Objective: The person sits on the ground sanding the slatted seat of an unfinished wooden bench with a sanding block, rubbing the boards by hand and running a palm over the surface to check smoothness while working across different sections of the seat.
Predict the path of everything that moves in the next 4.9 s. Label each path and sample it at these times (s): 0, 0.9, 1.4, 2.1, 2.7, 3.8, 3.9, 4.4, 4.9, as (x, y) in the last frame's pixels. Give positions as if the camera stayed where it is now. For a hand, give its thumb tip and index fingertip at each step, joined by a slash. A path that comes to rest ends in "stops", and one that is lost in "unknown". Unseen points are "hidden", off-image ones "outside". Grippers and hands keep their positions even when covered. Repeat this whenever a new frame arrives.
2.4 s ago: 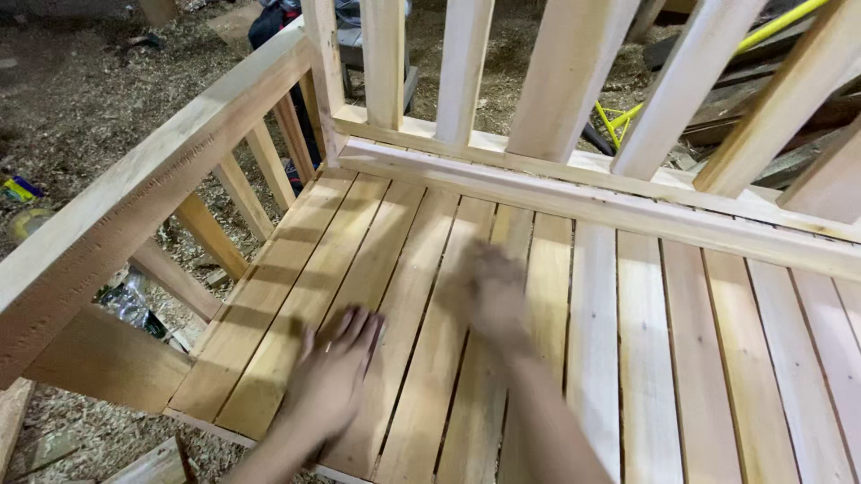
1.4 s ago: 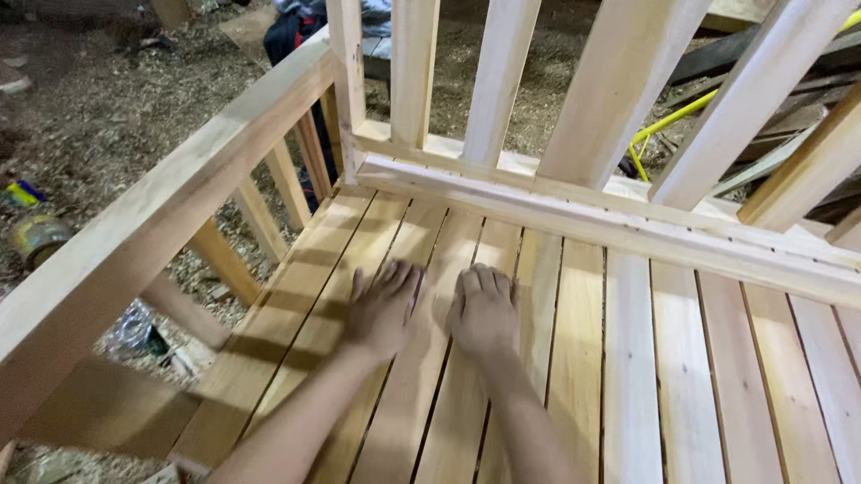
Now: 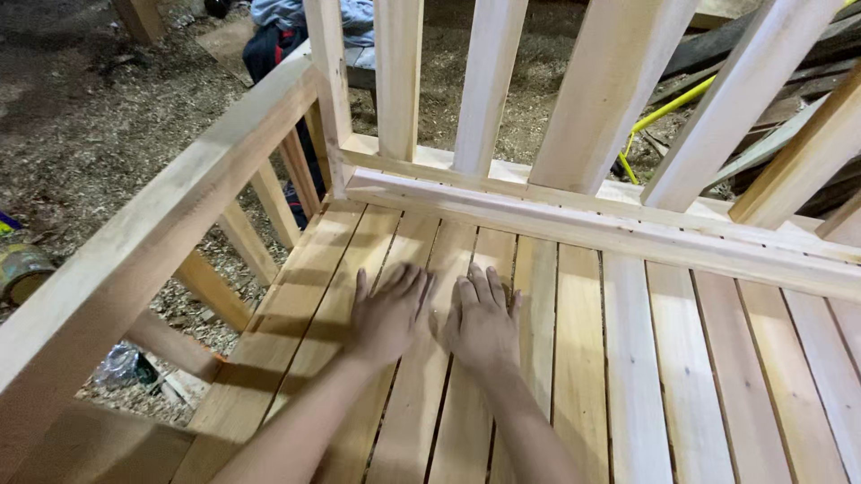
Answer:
maroon sanding block: (410, 290) (400, 240) (390, 336) (406, 296) (368, 369) (387, 297) (371, 340) (365, 344) (358, 316)
left hand: (419, 304)/(424, 271) (400, 260)/(411, 228) (394, 355)/(405, 316) (413, 316)/(420, 279) (383, 375)/(370, 323) (307, 314)/(308, 289) (308, 315)/(310, 291) (314, 320)/(316, 292) (318, 324)/(319, 291)
right hand: (459, 309)/(465, 279) (453, 310)/(462, 272) (457, 309)/(464, 273) (456, 298)/(464, 268) (427, 361)/(428, 332) (356, 341)/(375, 283) (343, 393)/(310, 353) (354, 378)/(355, 327) (353, 343)/(350, 297)

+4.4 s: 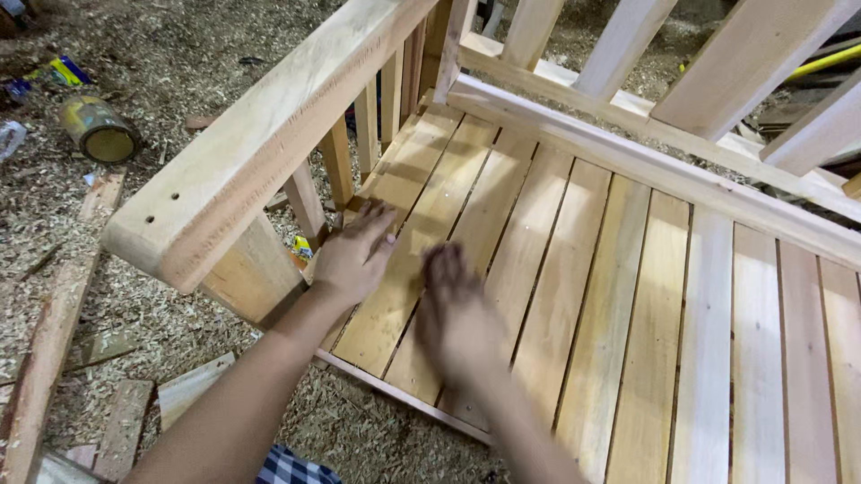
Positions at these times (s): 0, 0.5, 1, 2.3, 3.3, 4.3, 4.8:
maroon sanding block: (444, 266) (448, 237) (463, 235) (473, 282) (462, 288) (489, 217) (469, 256)
right hand: (429, 295)/(436, 249) (439, 261)/(442, 218) (448, 258)/(454, 229) (460, 332)/(476, 264) (471, 332)/(471, 296) (494, 257)/(481, 227) (472, 316)/(475, 311)

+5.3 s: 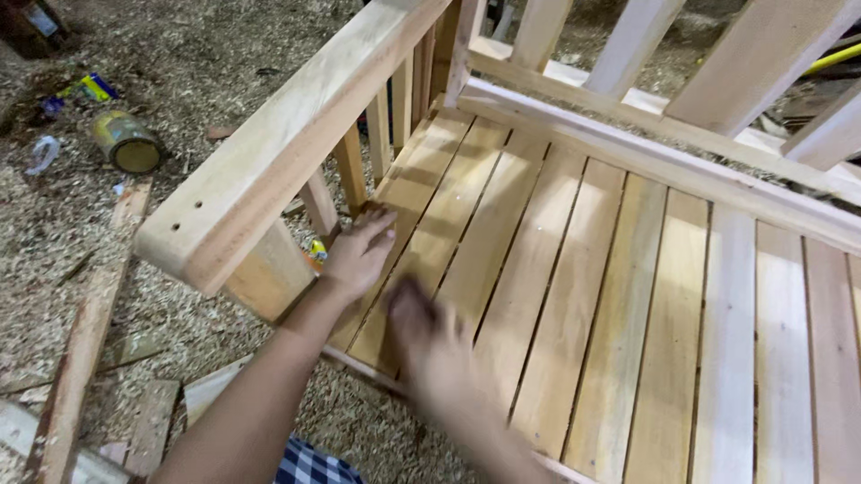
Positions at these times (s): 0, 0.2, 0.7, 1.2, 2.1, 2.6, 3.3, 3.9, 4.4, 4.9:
maroon sanding block: (409, 307) (415, 272) (404, 322) (402, 357) (379, 330) (383, 308) (422, 263) (463, 247) (433, 220) (457, 201)
left hand: (390, 232)/(391, 212) (385, 224)/(390, 210) (385, 224)/(387, 215) (388, 224)/(393, 214) (390, 225)/(395, 216) (382, 220)/(388, 211) (386, 234)/(388, 218) (480, 309)/(459, 204) (443, 259)/(444, 214) (470, 229)/(477, 178)
right hand: (416, 361)/(393, 298) (399, 330)/(399, 274) (418, 382)/(391, 324) (397, 403)/(384, 350) (380, 380)/(369, 326) (386, 370)/(372, 315) (412, 315)/(412, 294) (493, 225)/(467, 222) (510, 249)/(520, 221) (513, 251)/(516, 220)

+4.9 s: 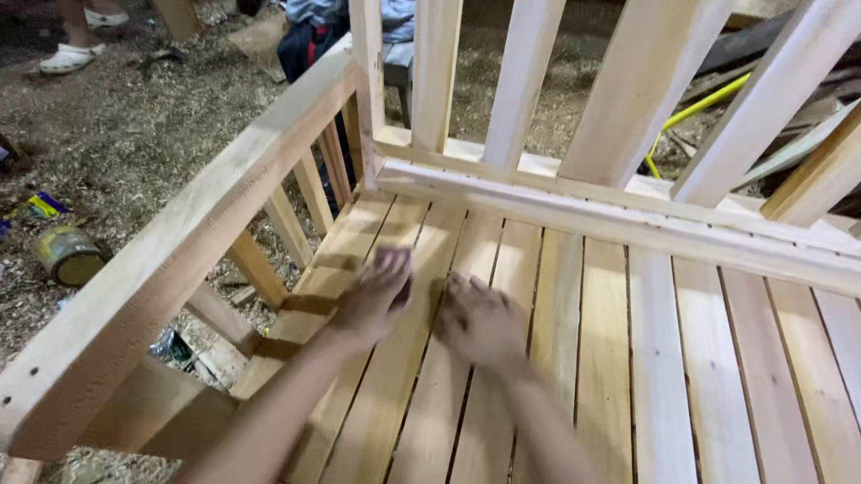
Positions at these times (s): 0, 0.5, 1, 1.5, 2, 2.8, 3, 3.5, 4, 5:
maroon sanding block: (393, 269) (395, 212) (403, 236) (386, 291) (380, 303) (320, 320) (340, 266) (371, 253) (378, 212) (378, 232)
left hand: (409, 294)/(408, 244) (414, 234)/(412, 211) (422, 262)/(424, 225) (406, 320)/(417, 282) (392, 346)/(400, 297) (324, 363)/(330, 314) (354, 292)/(354, 252) (391, 279)/(385, 238) (403, 232)/(390, 203) (396, 239)/(383, 214)
right hand: (448, 312)/(450, 280) (460, 310)/(462, 275) (461, 309)/(464, 278) (459, 310)/(460, 288) (461, 308)/(464, 284) (458, 295)/(460, 275) (429, 306)/(430, 270) (430, 310)/(428, 266) stops

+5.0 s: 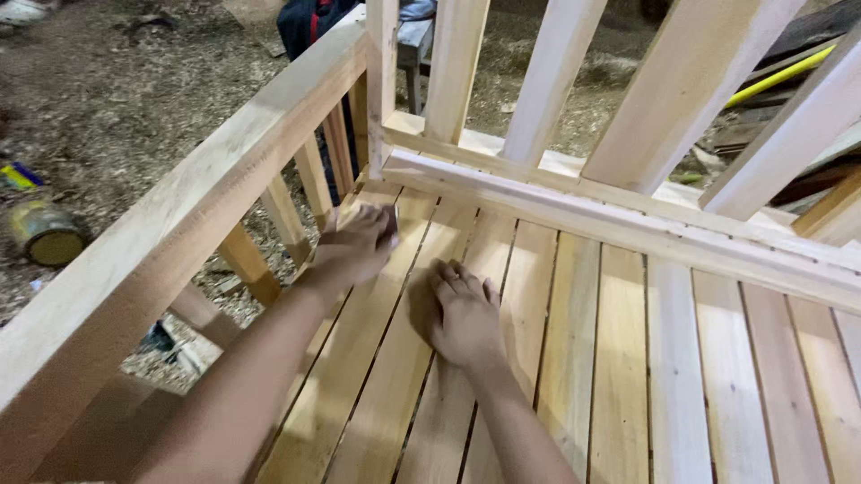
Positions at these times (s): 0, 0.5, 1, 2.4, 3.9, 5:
maroon sanding block: (381, 226) (384, 236) (373, 275) (362, 245) (367, 209) (308, 352)
left hand: (400, 234)/(386, 207) (400, 249)/(391, 220) (389, 302)/(372, 257) (378, 259)/(359, 228) (384, 211)/(371, 199) (325, 386)/(316, 337)
right hand: (437, 313)/(434, 271) (435, 306)/(434, 269) (441, 308)/(438, 265) (442, 298)/(440, 266) (445, 306)/(437, 267) (444, 295)/(436, 263)

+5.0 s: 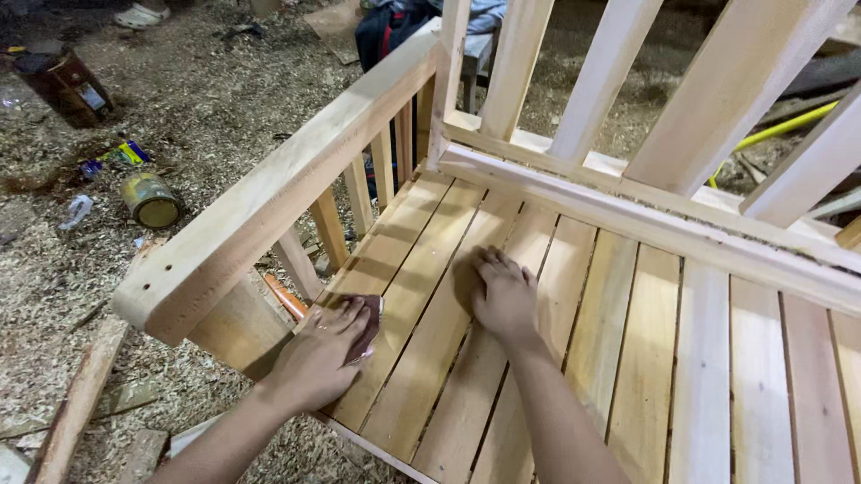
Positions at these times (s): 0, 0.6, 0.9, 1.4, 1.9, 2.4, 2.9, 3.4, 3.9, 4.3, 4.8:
maroon sanding block: (358, 320) (395, 243) (392, 274) (392, 265) (395, 241) (373, 281) (378, 293) (321, 366) (314, 385) (374, 316) (330, 363)
left hand: (370, 351)/(365, 308) (378, 237)/(398, 238) (382, 261)/(405, 266) (358, 281)/(358, 255) (340, 283)/(345, 249) (339, 285)/(347, 251) (341, 275)/(355, 249) (347, 241)/(352, 225) (367, 257)/(355, 230) (367, 261)/(357, 227) (369, 261)/(367, 235)
right hand: (484, 286)/(478, 256) (413, 306)/(437, 231) (410, 308)/(414, 244) (387, 287)/(383, 254) (374, 255)/(383, 229) (373, 311)/(372, 278) (380, 343)/(379, 338) (342, 382)/(301, 353) (318, 424)/(292, 389) (358, 350)/(369, 305) (340, 392)/(316, 353)

